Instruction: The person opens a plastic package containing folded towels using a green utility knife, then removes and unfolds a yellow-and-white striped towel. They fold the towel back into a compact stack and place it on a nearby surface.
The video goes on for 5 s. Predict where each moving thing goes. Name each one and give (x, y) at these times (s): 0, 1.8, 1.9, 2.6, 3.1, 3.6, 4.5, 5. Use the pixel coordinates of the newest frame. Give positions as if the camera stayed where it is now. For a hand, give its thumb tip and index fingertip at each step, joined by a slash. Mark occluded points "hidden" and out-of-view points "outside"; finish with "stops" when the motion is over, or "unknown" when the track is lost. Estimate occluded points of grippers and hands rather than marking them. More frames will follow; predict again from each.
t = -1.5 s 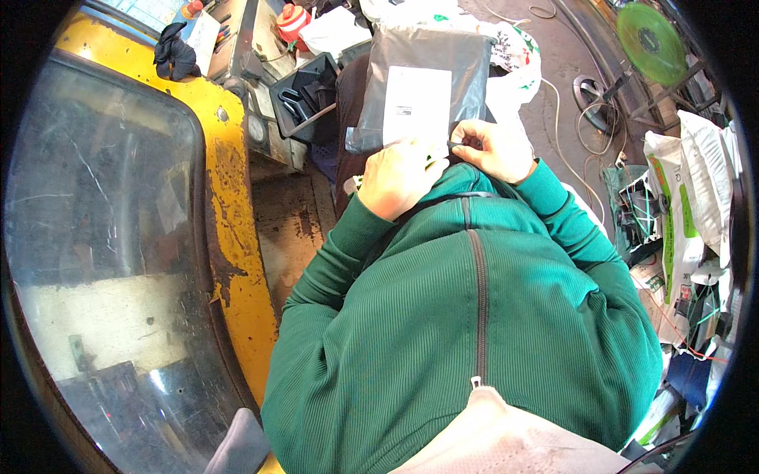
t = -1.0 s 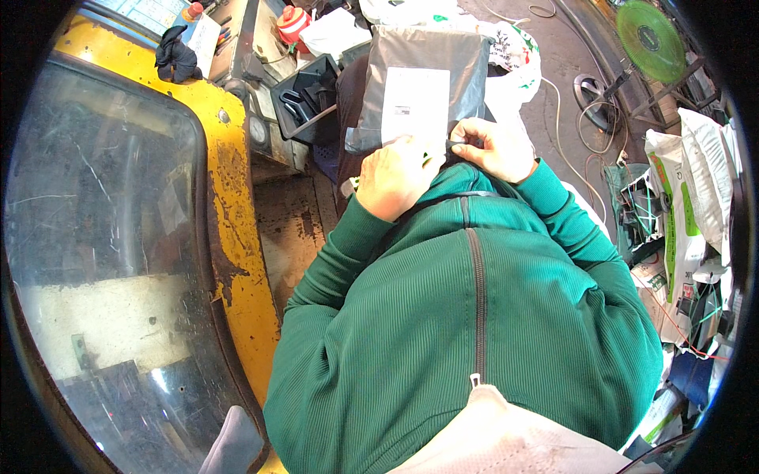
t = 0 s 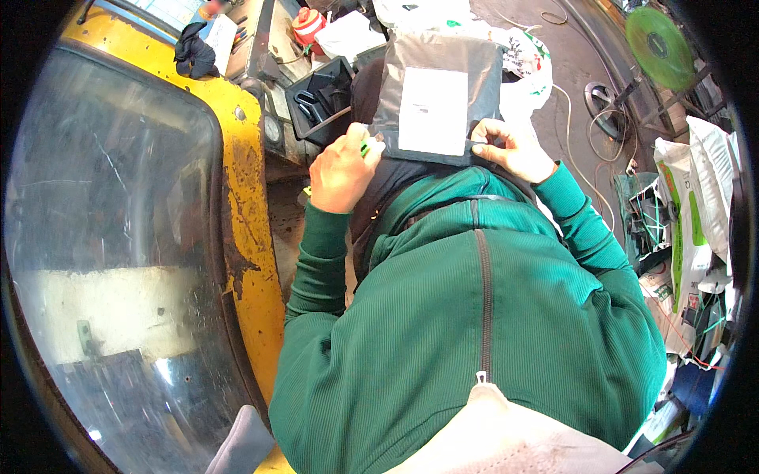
grey plastic mailer bag with white label: (436, 95) (442, 90) (441, 88) (443, 82) (453, 78) (454, 74) (445, 84) (418, 94)
wrapped blue-and-white striped towel pack: hidden hidden hidden (392, 131) (378, 120) (382, 106) (371, 121) (387, 123)
green utility knife: (344, 164) (378, 168) (377, 167) (362, 168) (400, 145) (391, 153) (382, 166) (368, 168)
left hand: (379, 145)/(363, 140) (408, 167)/(409, 156) (408, 167)/(408, 156) (391, 159)/(389, 146) (422, 141)/(414, 129) (413, 154)/(407, 141) (399, 166)/(394, 154) (390, 170)/(379, 162)
right hand: (474, 151)/(483, 150) (435, 122)/(437, 114) (435, 121)/(437, 113) (401, 114)/(403, 108) (389, 99)/(395, 93) (384, 82)/(394, 81) (419, 142)/(404, 146) (442, 112)/(430, 111)

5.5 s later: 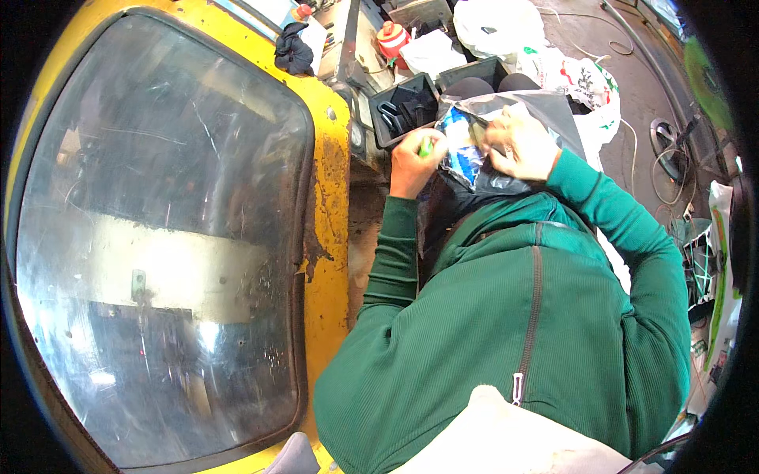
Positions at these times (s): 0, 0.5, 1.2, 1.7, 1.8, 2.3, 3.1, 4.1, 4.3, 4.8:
grey plastic mailer bag with white label: (522, 116) (511, 152) (509, 151) (509, 149) (511, 148) (513, 146) (513, 142) (514, 158) (522, 131) (524, 131)
green utility knife: (425, 148) (431, 115) (396, 158) hidden hidden hidden (425, 141) (430, 177) (446, 189) (434, 201)
left hand: (446, 146)/(439, 138) (440, 107)/(432, 111) (438, 114)/(427, 113) (453, 123)/(445, 128) (449, 124)/(444, 127) (443, 134)/(441, 128) (445, 139)/(448, 140) (451, 187)/(449, 168) (459, 195)/(458, 181) (448, 203)/(447, 198)
right hand: (495, 150)/(493, 142) (465, 119)/(469, 109) (475, 107)/(478, 97) (483, 103)/(481, 96) (484, 101)/(482, 94) (493, 97)/(487, 92) (492, 93)/(494, 91) (495, 125)/(485, 114) (502, 174)/(490, 168) (509, 166)/(503, 160)

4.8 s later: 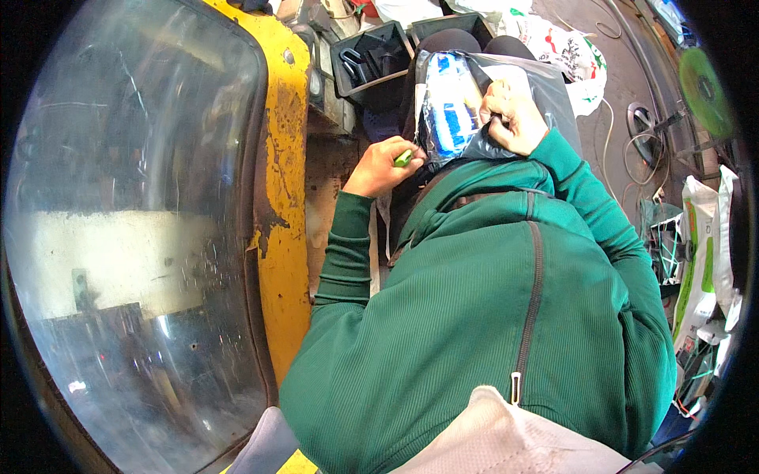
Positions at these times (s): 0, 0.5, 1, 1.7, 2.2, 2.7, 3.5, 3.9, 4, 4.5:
grey plastic mailer bag with white label: (512, 90) (515, 81) (517, 84) (517, 81) (519, 85) (496, 99) (517, 104) (520, 108) (521, 108) (527, 124)
wrapped blue-and-white striped towel pack: (451, 102) (446, 88) (442, 87) (446, 72) (442, 83) (435, 82) (454, 97) (459, 97) (457, 96) (451, 116)
green utility knife: (403, 158) (392, 138) (396, 134) (391, 117) (377, 112) (387, 98) (406, 72) (410, 76) (405, 76) (393, 65)
left hand: (419, 161)/(418, 154) (421, 128)/(419, 126) (421, 139)/(415, 130) (413, 111)/(408, 113) (404, 110)/(409, 108) (421, 62)/(426, 66) (440, 73)/(437, 70) (440, 78)/(436, 71) (434, 77)/(432, 72) (423, 53)/(433, 45)
right hand: (491, 125)/(486, 119) (480, 146)/(472, 104) (484, 140)/(480, 118) (493, 132)/(492, 122) (491, 129)/(492, 111) (455, 39)/(455, 42) (479, 22)/(464, 19) (469, 28)/(456, 21) (479, 30)/(467, 29) (493, 49)/(482, 44)

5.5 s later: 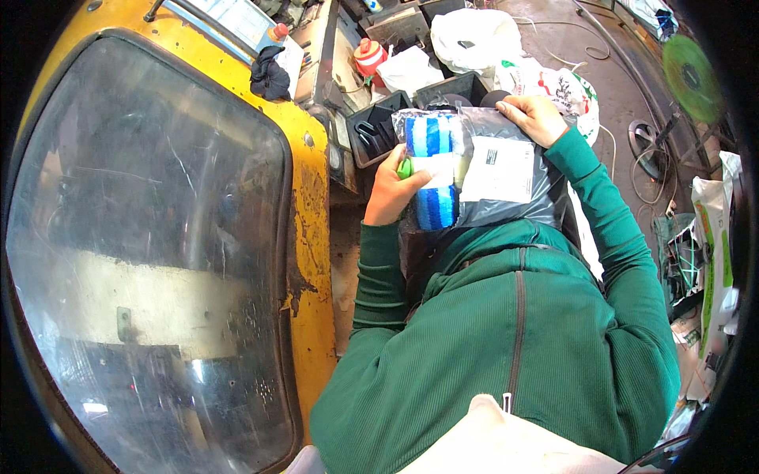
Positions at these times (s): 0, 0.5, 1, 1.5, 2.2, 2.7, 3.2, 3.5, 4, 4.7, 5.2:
grey plastic mailer bag with white label: (506, 169) (511, 164) (551, 160) (575, 125) (561, 111) (506, 159) (514, 164) (504, 157) stops
wrapped blue-and-white striped towel pack: (432, 171) (446, 169) (513, 157) (622, 182) (610, 147) (444, 146) (438, 152) (431, 151) stops
green utility knife: (404, 169) (406, 197) (455, 183) (547, 202) (531, 205) (282, 114) (255, 93) (241, 82) (224, 167) (443, 148) (538, 53)
yellow sliding machine door with window: (166, 243) (166, 243) (166, 243) (166, 243) (166, 243) (166, 243) (181, 260) (169, 280) (172, 335) outside outside
left hand: (432, 174)/(425, 148) (415, 167)/(427, 159) (483, 175)/(488, 150) (568, 212)/(566, 173) (560, 206)/(560, 192) (262, 42)/(241, 41) (209, 23)/(189, 34) (218, 26)/(220, 31) (149, 143)/(157, 119) (391, 86)/(402, 65) (90, 199)/(87, 203)
right hand: (500, 110)/(500, 110) (496, 107)/(495, 114) (527, 92)/(520, 93) (584, 112)/(573, 117) (577, 100)/(566, 114) (482, 103)/(494, 101) (587, 126)/(575, 123) (669, 319)/(659, 311) (691, 291)/(687, 300) (487, 162)/(471, 103) (522, 48)/(507, 40)

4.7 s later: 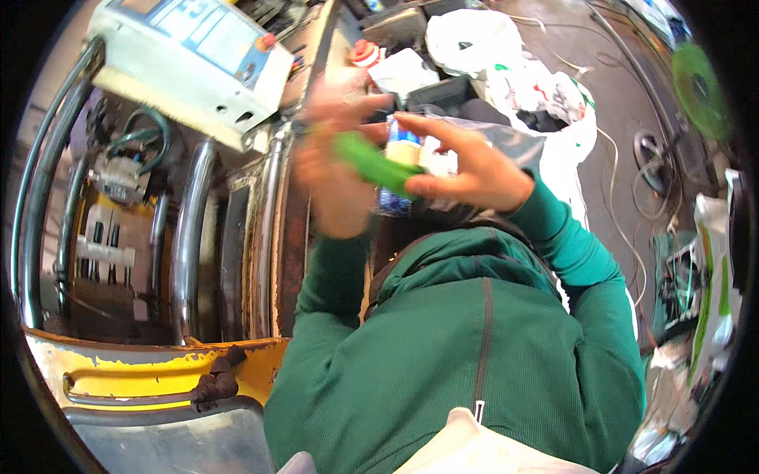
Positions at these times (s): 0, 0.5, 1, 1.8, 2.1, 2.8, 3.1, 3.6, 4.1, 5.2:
green utility knife: (377, 165) (498, 57) (540, 35) (558, 81) (562, 108) (557, 147) (564, 140) (550, 167) (560, 168) (367, 111)
yellow sliding machine door with window: (160, 433) (160, 433) (160, 433) (160, 433) (160, 433) (160, 433) (193, 446) (178, 377) (185, 278) (184, 259)
black molded plastic part: hidden hidden (91, 244) (111, 212) (202, 72) hidden hidden hidden hidden hidden
left hand: (316, 116)/(335, 91) (103, 190)/(101, 193) (107, 234)/(106, 242) (98, 192)/(93, 197) (206, 81)/(200, 75) (154, 147)/(153, 146) (169, 156)/(165, 157) (182, 139)/(176, 140) (223, 74)/(213, 74) (381, 112)/(379, 106)
right hand: (421, 178)/(410, 120) (494, 54)/(482, 45) (543, 33)/(527, 29) (560, 78)/(551, 76) (560, 103)/(551, 100) (547, 131)/(543, 123) (551, 132)/(551, 124) (544, 155)/(547, 156) (559, 155)/(566, 152) (575, 161)/(583, 146)

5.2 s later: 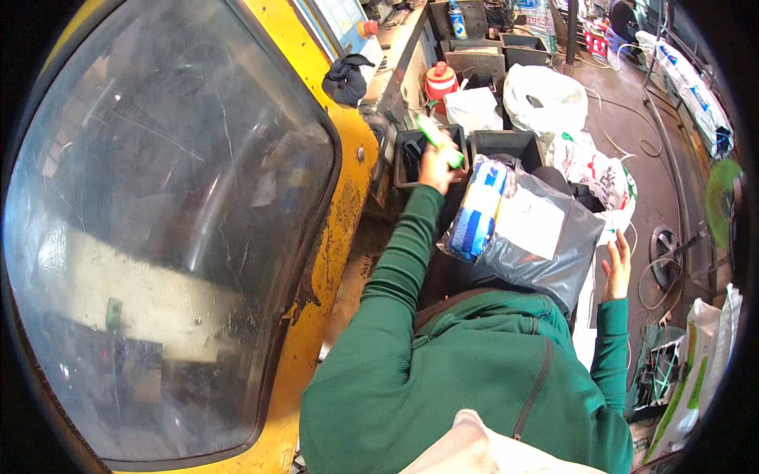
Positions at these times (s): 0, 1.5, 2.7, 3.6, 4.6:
grey plastic mailer bag with white label: (540, 235) (542, 228) (529, 168) (529, 174) (530, 187)
wrapped blue-and-white striped towel pack: (478, 206) (477, 205) (478, 151) (470, 157) (468, 167)
green utility knife: (439, 141) (405, 118) stops
left hand: (450, 145)/(446, 138) (426, 137)/(420, 145) (471, 87)/(471, 89) (493, 113)/(486, 101) (481, 116)/(480, 110)
right hand: (612, 245)/(619, 232) (594, 248)/(587, 247) (560, 216)/(574, 219) (564, 223)/(579, 225) (568, 234)/(584, 233)

